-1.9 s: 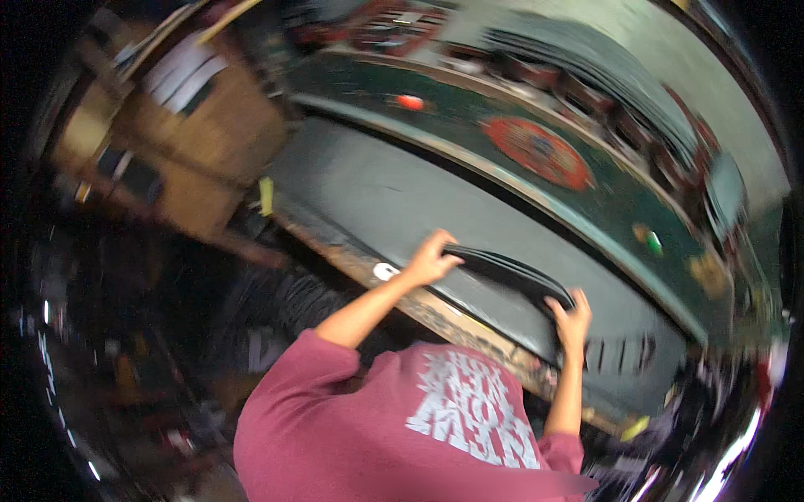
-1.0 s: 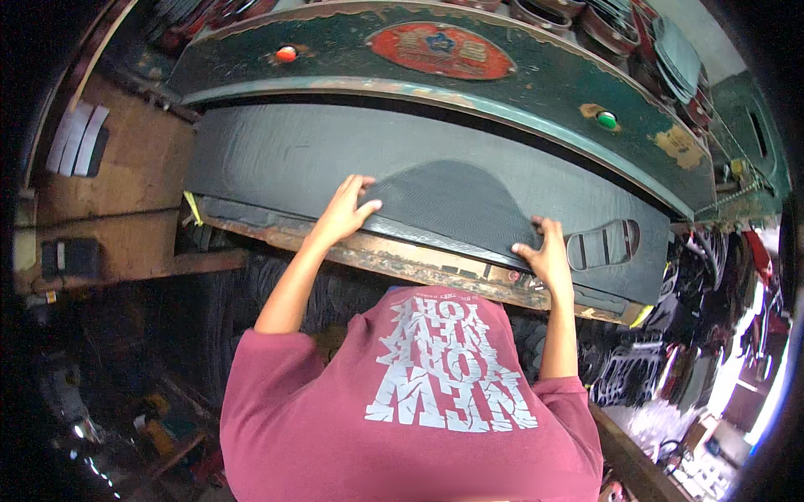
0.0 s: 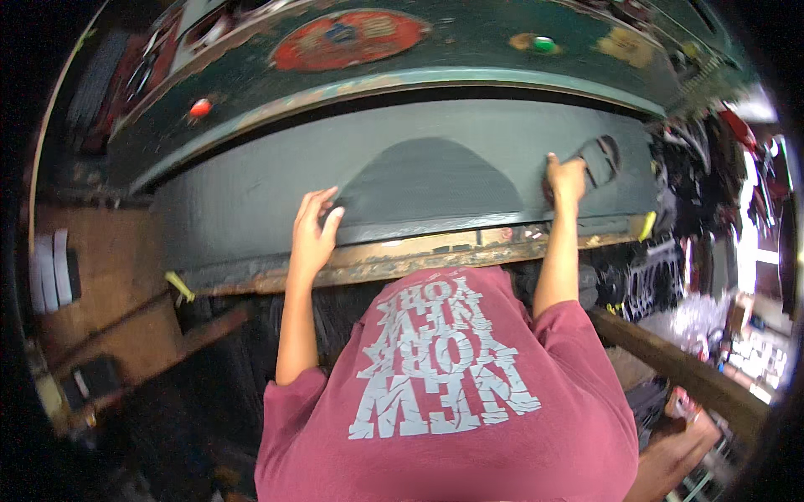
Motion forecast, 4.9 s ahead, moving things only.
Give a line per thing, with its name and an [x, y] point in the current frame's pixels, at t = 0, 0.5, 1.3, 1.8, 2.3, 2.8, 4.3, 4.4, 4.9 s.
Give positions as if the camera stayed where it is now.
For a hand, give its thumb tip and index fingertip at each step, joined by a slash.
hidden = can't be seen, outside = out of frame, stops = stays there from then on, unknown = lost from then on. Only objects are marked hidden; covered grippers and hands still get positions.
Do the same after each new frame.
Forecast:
sole-shaped metal cutting die: [585, 168] [483, 153] [423, 167] [425, 177] [427, 173] [421, 167] stops
left hand: [340, 211]/[335, 191] [345, 171]/[347, 155] [362, 197]/[351, 172] [361, 210]/[352, 175] [363, 208]/[353, 173] [178, 146]/[162, 130] [161, 232]/[143, 227] [155, 237]/[139, 231] [274, 266]/[270, 263]
right hand: [550, 154]/[576, 165] [503, 192]/[503, 183] [483, 192]/[501, 148] [484, 202]/[494, 162] [489, 200]/[497, 166] [579, 81]/[610, 61] [549, 150]/[607, 135] [546, 149]/[600, 132] [561, 195]/[575, 171]

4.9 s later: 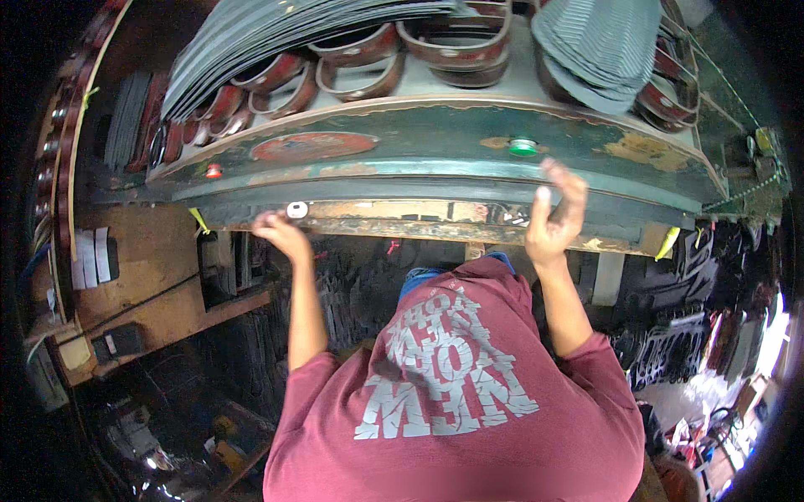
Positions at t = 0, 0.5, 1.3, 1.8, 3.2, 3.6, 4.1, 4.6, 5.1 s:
sole-shaped metal cutting die: [409, 152] [409, 152] [409, 152] [409, 152] [489, 147] [492, 145] [490, 151] [524, 189] [484, 176]
dark half-round treaded rubber sheets: [416, 153] [416, 153] [416, 153] [416, 153] [237, 299] [276, 296] hidden hidden hidden
gray treaded rubber sole pieces: hidden hidden hidden hidden hidden [489, 134] [492, 139] [525, 179] [472, 165]
gray sliding press bed: [421, 211] [395, 210] [407, 174] [413, 167] [437, 169] stops
left hand: [269, 217]/[267, 214] [329, 215]/[331, 210] [337, 198]/[339, 193] [339, 199]/[337, 197] [205, 308]/[224, 312] [261, 309]/[268, 318] [322, 324]/[328, 329] [355, 202]/[358, 167] [459, 239]/[474, 164]
right hand: [528, 193]/[545, 166] [463, 240]/[473, 215] [467, 222]/[482, 198] [469, 230]/[485, 203] [464, 142]/[476, 141] [510, 180]/[504, 173] [507, 197]/[505, 191] [545, 209]/[530, 197] [478, 194]/[481, 179]

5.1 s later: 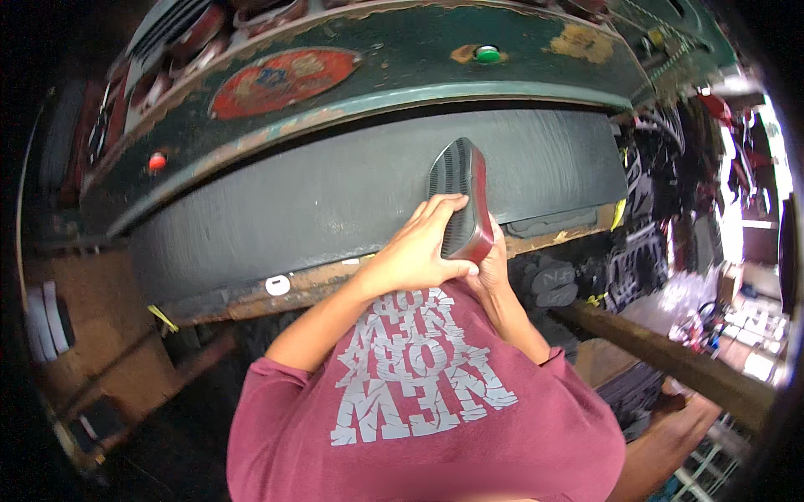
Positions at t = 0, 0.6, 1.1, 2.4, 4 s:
sole-shaped metal cutting die: [467, 203] [492, 220] [548, 183] [526, 167] [524, 167]
gray treaded rubber sole pieces: [452, 195] [399, 218] outside outside outside
left hand: [472, 271]/[463, 197] [370, 229]/[353, 212] outside outside outside
right hand: [472, 224]/[464, 206] [500, 234]/[509, 231] [539, 190]/[534, 190] [491, 183]/[498, 178] [487, 185]/[497, 179]

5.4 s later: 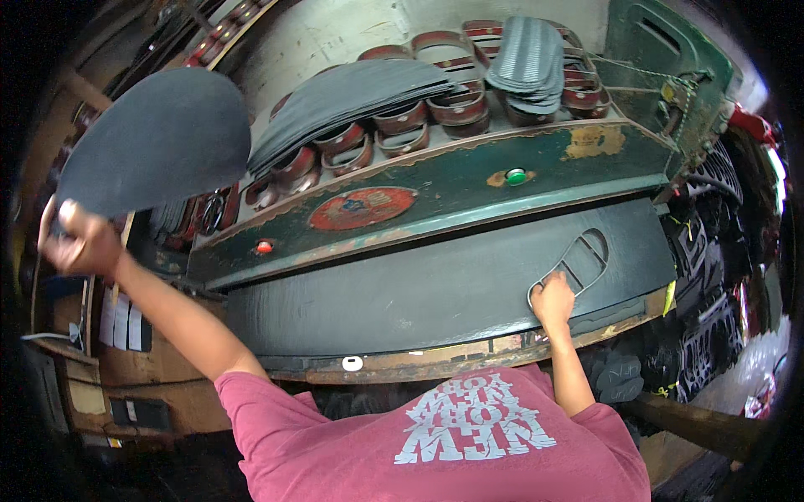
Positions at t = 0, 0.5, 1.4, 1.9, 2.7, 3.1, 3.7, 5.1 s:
dark half-round treaded rubber sheets: [157, 141] [268, 335] [422, 314] [426, 314] [375, 290] [414, 313] [416, 311] [427, 310]
left hand: [61, 201]/[56, 196] [210, 331]/[200, 315] [359, 336]/[348, 327] [377, 338]/[362, 318] [270, 299]/[271, 282] [344, 328]/[345, 318] [373, 322]/[363, 308] [383, 349]/[372, 326]
right hand: [542, 287]/[549, 282] [534, 291]/[545, 279] [509, 339]/[514, 328] [508, 334]/[505, 331] [510, 314]/[514, 317] [491, 297]/[504, 309] [477, 319]/[473, 296] [510, 325]/[505, 293]

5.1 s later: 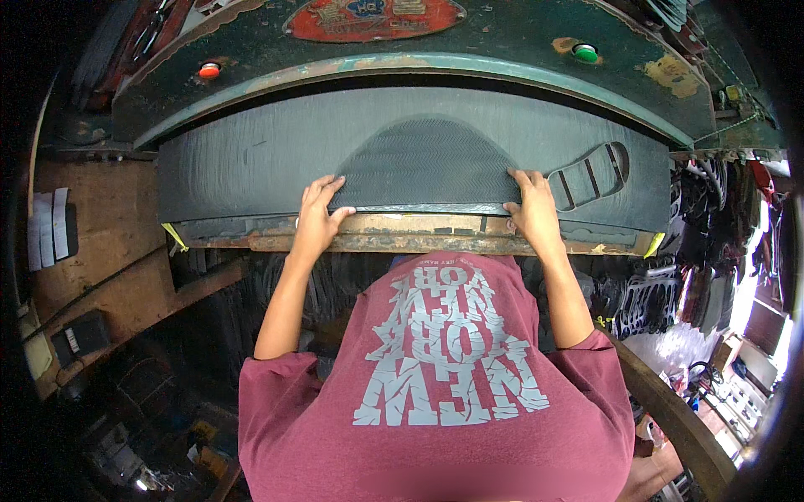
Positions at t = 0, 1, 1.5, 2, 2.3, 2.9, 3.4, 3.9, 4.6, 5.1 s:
sole-shaped metal cutting die: [587, 177] [587, 177] [598, 176] [448, 149] [426, 152] [425, 161] [429, 159] [426, 150] hidden hidden
dark half-round treaded rubber sheets: [425, 166] [421, 160] [434, 151] [434, 151] [434, 151] [434, 151] [434, 151] [434, 151] hidden hidden
left hand: [350, 208]/[340, 178] [348, 194]/[339, 168] [336, 179]/[331, 155] [361, 156]/[361, 143] [355, 166]/[350, 154] [360, 192]/[354, 152] [362, 191]/[357, 152] [193, 112]/[180, 95] [163, 195]/[142, 180] [162, 197]/[148, 184]
right hand: [510, 207]/[513, 170] [514, 197]/[531, 171] [568, 177]/[579, 178] [487, 192]/[485, 182] [466, 190]/[459, 182] [490, 197]/[504, 158] [495, 195]/[506, 162] [617, 92]/[652, 82] [606, 167]/[667, 158] [602, 170]/[660, 161]

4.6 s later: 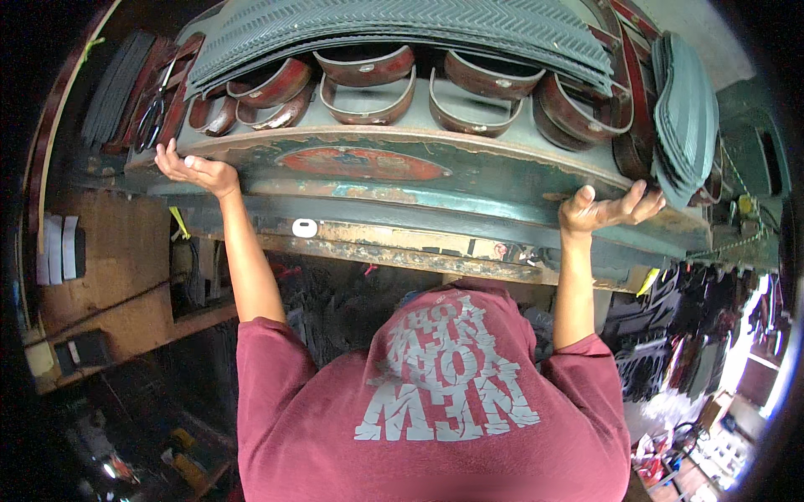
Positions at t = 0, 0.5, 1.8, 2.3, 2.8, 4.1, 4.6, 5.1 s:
sole-shaped metal cutting die: hidden hidden hidden hidden hidden [423, 179] [484, 168] [468, 178]
dark half-round treaded rubber sheets: hidden hidden hidden hidden hidden [422, 178] [217, 267] [235, 339]
gray sliding press bed: [415, 238] [415, 238] [435, 237] [439, 219] [428, 204] [404, 189] stops
left hand: [189, 153]/[175, 135] [187, 156]/[178, 141] [357, 250]/[352, 233] [354, 227]/[350, 220] [368, 216]/[361, 205] [348, 167]/[344, 185] [210, 283]/[226, 302] [245, 331]/[249, 342]
right hand: [583, 186]/[642, 176] [581, 191]/[636, 180] [451, 275]/[464, 253] [449, 263]/[467, 243] [454, 251]/[473, 226] [421, 212]/[421, 207] [496, 178]/[498, 179] [498, 205]/[491, 190]

